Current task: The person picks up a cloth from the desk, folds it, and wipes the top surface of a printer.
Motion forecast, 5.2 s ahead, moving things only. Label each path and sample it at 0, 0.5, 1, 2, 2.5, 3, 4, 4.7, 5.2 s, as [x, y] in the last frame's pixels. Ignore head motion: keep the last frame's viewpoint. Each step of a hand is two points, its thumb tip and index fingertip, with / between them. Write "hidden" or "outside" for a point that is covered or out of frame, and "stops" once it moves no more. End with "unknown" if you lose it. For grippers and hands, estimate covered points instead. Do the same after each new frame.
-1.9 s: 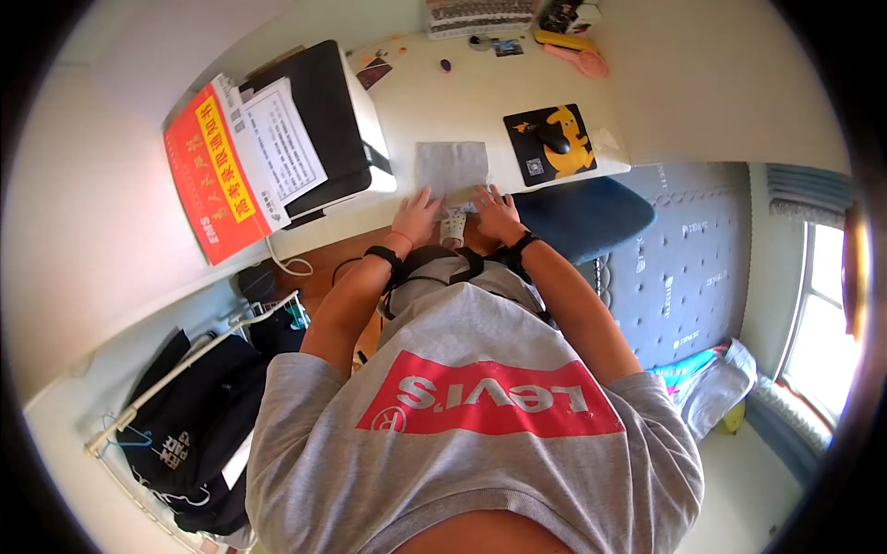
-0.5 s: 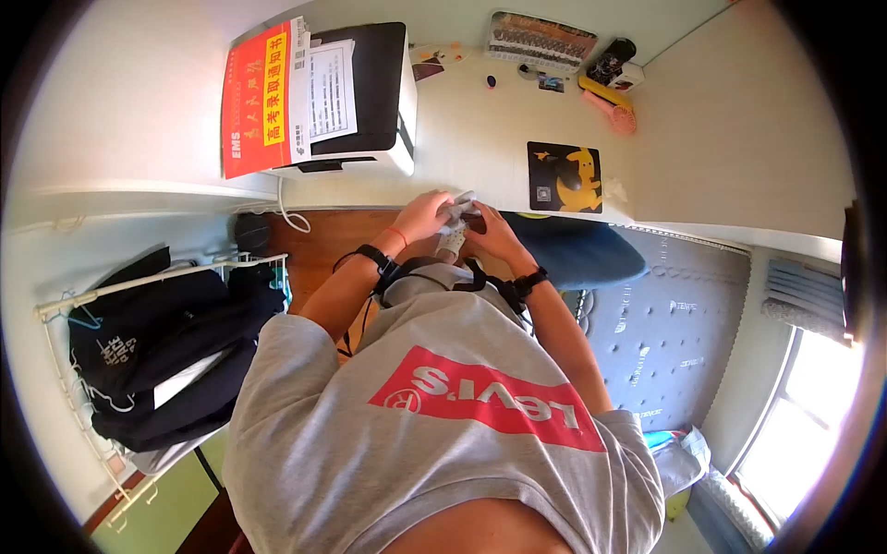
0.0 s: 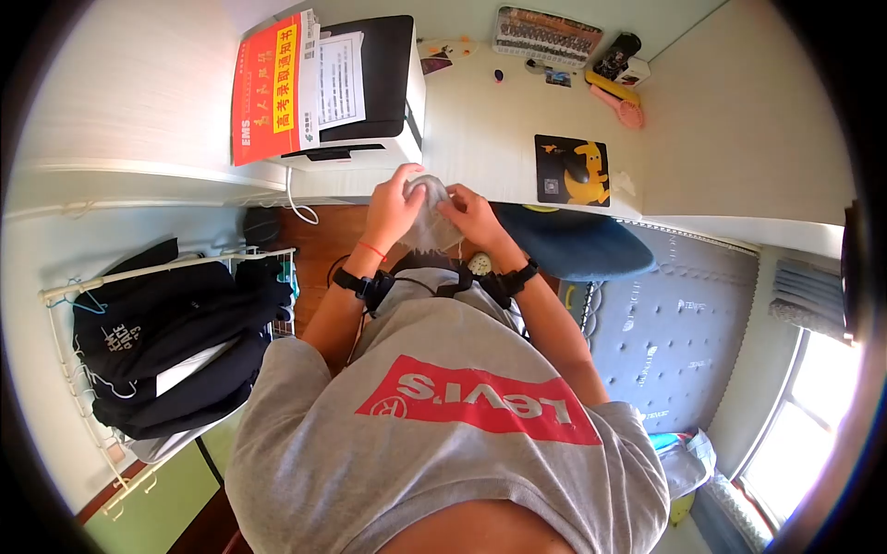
grey cleaning cloth: [428, 212] [387, 94] [394, 52] [398, 36] [415, 94] [462, 185] [493, 354] [484, 414] [464, 423]
left hand: [423, 188]/[419, 174] [376, 141]/[373, 114] [378, 154]/[376, 129] [357, 152]/[358, 139] [359, 151]/[360, 143] [363, 140]/[363, 132] [479, 366]/[475, 354] [484, 420]/[481, 415] [478, 418]/[483, 420]
right hand: [440, 207]/[445, 196] [388, 113]/[387, 89] [391, 63]/[386, 46] [395, 44]/[389, 27] [408, 95]/[407, 78] [468, 180]/[476, 170] [521, 351]/[506, 335] [499, 419]/[505, 412] [477, 433]/[473, 422]

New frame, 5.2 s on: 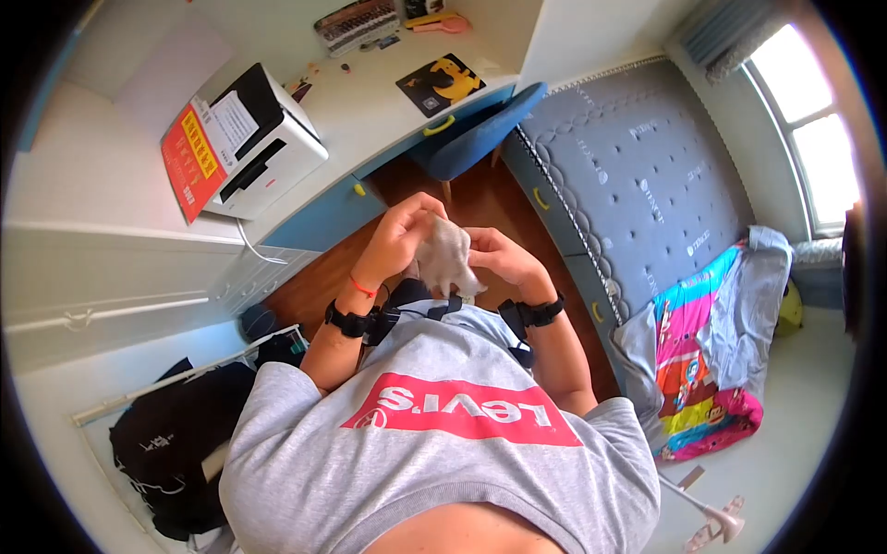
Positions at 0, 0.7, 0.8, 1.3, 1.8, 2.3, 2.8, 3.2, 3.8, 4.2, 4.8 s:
grey cleaning cloth: [445, 256] [465, 233] [467, 241] [471, 256] [511, 259] [519, 254] [470, 346] [439, 479] [368, 537] outside outside
left hand: [433, 217]/[441, 218] [434, 197]/[434, 201] [439, 200]/[438, 206] [451, 234]/[448, 231] [492, 245]/[485, 239] [508, 211]/[507, 200] [482, 311]/[480, 297] [447, 470]/[454, 460] [377, 540]/[381, 538] outside outside
right hand: [456, 247]/[449, 245] [499, 240]/[503, 239] [502, 239]/[505, 239] [512, 268]/[524, 255] [532, 279]/[548, 278] [527, 296]/[537, 304] [459, 379]/[459, 392] [415, 485]/[406, 488] [363, 539]/[363, 532] outside outside

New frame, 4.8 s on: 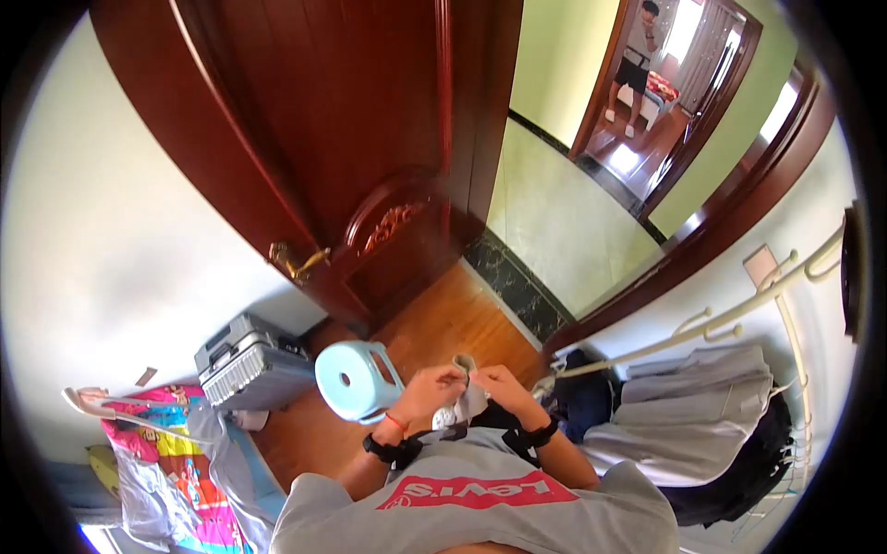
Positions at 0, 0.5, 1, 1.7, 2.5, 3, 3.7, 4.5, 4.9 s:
grey cleaning cloth: [466, 385] [504, 245] [533, 202] [543, 114] [548, 80] [506, 58] [473, 25] [386, 6] [348, 20]
left hand: [462, 387]/[464, 381] [506, 255]/[500, 244] [529, 201]/[532, 198] [536, 106]/[536, 102] [548, 74]/[540, 76] [502, 57]/[499, 57] [451, 24]/[453, 27] [382, 7]/[379, 7] [346, 18]/[346, 20]
right hand: [472, 375]/[472, 391] [516, 243]/[508, 258] [535, 208]/[533, 205] [548, 111]/[542, 110] [546, 79]/[544, 78] [507, 57]/[504, 57] [471, 22]/[470, 23] [390, 6]/[388, 5] [349, 22]/[349, 23]

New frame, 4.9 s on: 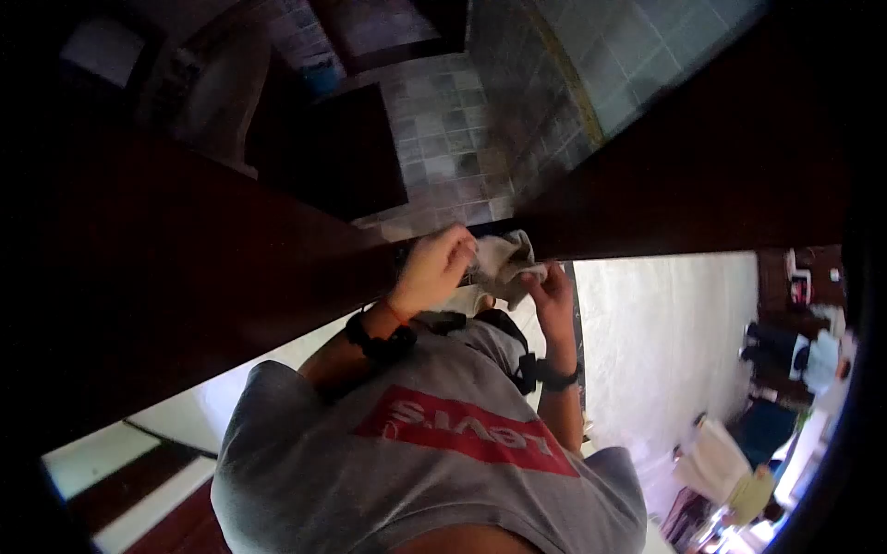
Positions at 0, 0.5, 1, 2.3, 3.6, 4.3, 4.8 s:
grey cleaning cloth: [503, 265] [487, 143] [494, 85] [309, 48] [263, 110] [252, 104] [264, 101]
left hand: [471, 247]/[470, 246] [440, 153]/[439, 157] [451, 76]/[449, 81] [308, 55]/[290, 63] [262, 117]/[264, 115] [255, 96]/[252, 110] [266, 97]/[263, 110]
right hand: [526, 271]/[531, 273] [525, 135]/[520, 127] [534, 82]/[530, 69] [314, 39]/[306, 42] [206, 81]/[202, 92] [212, 72]/[211, 81] [220, 64]/[221, 73]

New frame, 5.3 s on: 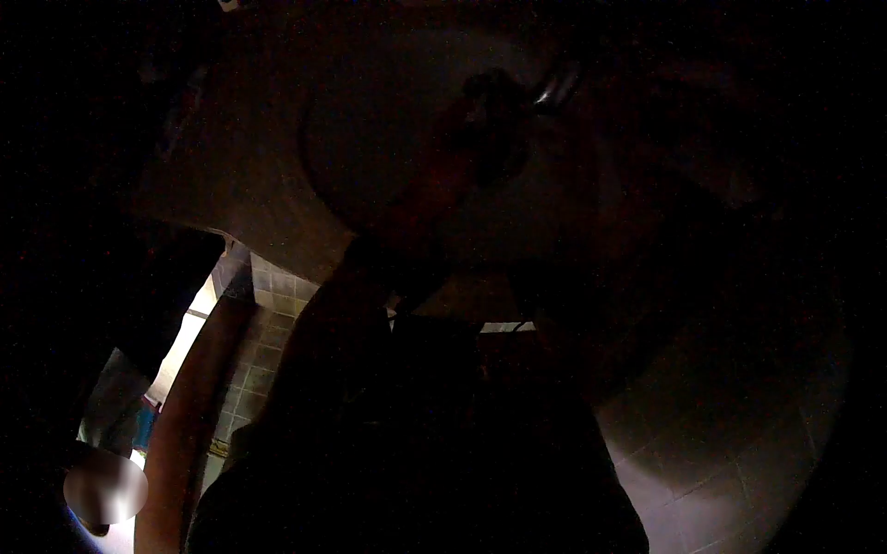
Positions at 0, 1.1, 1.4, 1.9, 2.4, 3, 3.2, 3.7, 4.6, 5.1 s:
grey cleaning cloth: [496, 122] [538, 138] [542, 128] [545, 132] [533, 122] [541, 144] [552, 143] [524, 147] [529, 142] [534, 154]
left hand: [481, 123]/[477, 96] [539, 118]/[559, 117] [542, 115]/[557, 112] [521, 99]/[543, 110] [533, 98]/[554, 111] [524, 89]/[523, 105] [527, 112]/[531, 125] [536, 97]/[543, 119] [540, 102]/[545, 118] [546, 105]/[552, 134]
right hand: [654, 111]/[620, 91] [535, 117]/[544, 127] [538, 122]/[545, 128] [581, 112]/[566, 117] [536, 122]/[541, 135] [574, 125]/[558, 125] [597, 115]/[578, 114] [547, 115]/[533, 126] [551, 113]/[541, 124] [556, 108]/[545, 123]

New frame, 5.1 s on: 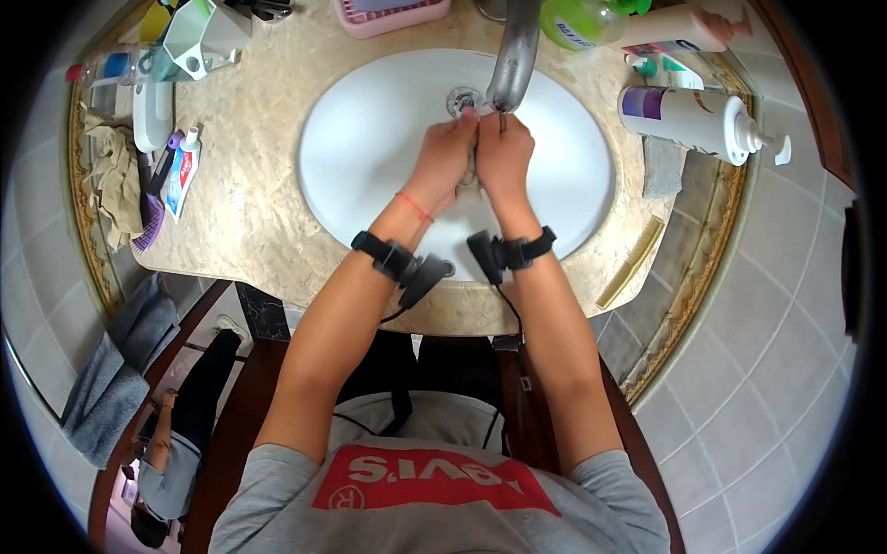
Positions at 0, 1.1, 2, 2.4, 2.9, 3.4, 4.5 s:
grey cleaning cloth: [471, 161] [461, 164] [466, 176] [483, 156] [495, 103] [499, 125] [490, 139]
left hand: [471, 107]/[484, 135] [465, 109]/[483, 133] [465, 105]/[484, 121] [474, 111]/[488, 124] [478, 94]/[502, 98] [485, 123]/[483, 118] [476, 120]/[481, 106]
right hand: [484, 107]/[481, 126] [468, 117]/[466, 135] [477, 115]/[473, 131] [493, 112]/[481, 124] [494, 101]/[491, 100] [511, 117]/[471, 117] [507, 107]/[474, 117]

